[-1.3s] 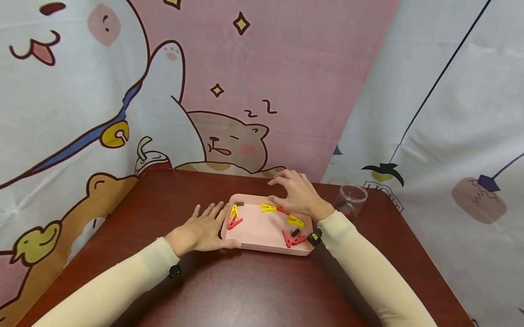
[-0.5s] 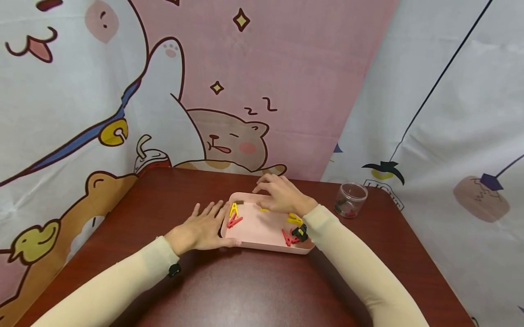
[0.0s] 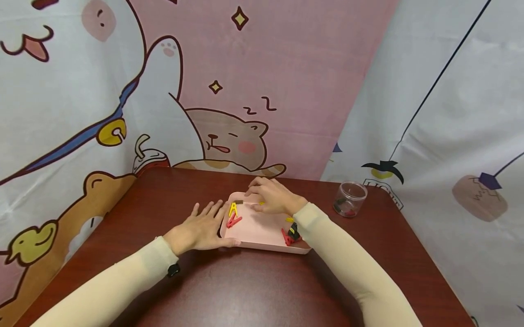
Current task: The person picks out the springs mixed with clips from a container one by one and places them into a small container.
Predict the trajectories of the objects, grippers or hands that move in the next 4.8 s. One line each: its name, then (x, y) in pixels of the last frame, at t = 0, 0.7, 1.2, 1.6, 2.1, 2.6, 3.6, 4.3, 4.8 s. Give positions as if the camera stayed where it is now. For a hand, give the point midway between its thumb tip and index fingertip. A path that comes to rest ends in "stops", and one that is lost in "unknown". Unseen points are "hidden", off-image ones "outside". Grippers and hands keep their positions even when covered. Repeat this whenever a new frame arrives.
small brown spring: (239, 202) (239, 202) (243, 203) (248, 202) (253, 202) (255, 199) (266, 200) (288, 203) (304, 203)
right hand: (254, 203) (244, 205) (245, 206) (250, 206) (258, 208) (258, 205) (270, 203) (293, 208) (309, 205)

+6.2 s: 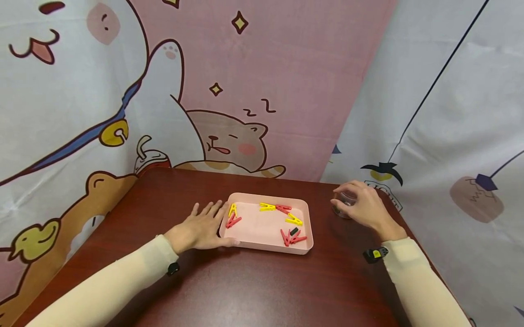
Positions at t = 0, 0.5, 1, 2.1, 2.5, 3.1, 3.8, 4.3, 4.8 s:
small brown spring: (336, 195) (341, 191) (349, 189) hidden hidden hidden hidden hidden hidden
right hand: (340, 198) (348, 195) (355, 191) (356, 187) (350, 189) (339, 194) (320, 203) (308, 211) (302, 218)

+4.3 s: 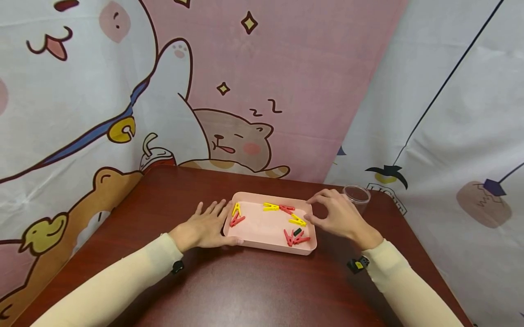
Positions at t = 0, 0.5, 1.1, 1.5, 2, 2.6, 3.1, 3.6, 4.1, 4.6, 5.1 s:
small dark green spring: (297, 232) (297, 232) (297, 232) (296, 230) hidden hidden hidden hidden hidden (303, 218) (308, 209)
right hand: (312, 211) (306, 219) (302, 226) (303, 229) (303, 234) (302, 236) (303, 234) (305, 234) (305, 232) (308, 223) (314, 213)

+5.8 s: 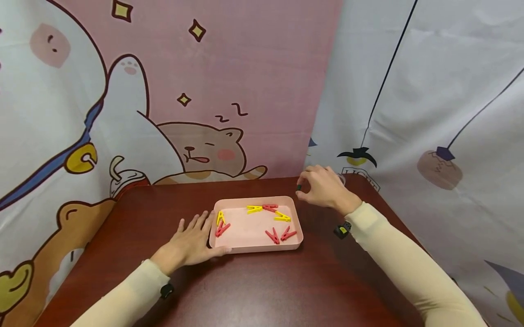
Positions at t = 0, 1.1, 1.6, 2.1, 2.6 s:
small dark green spring: (299, 187) (322, 176) (329, 174) (333, 174) hidden
right hand: (305, 191) (328, 177) (335, 176) stops

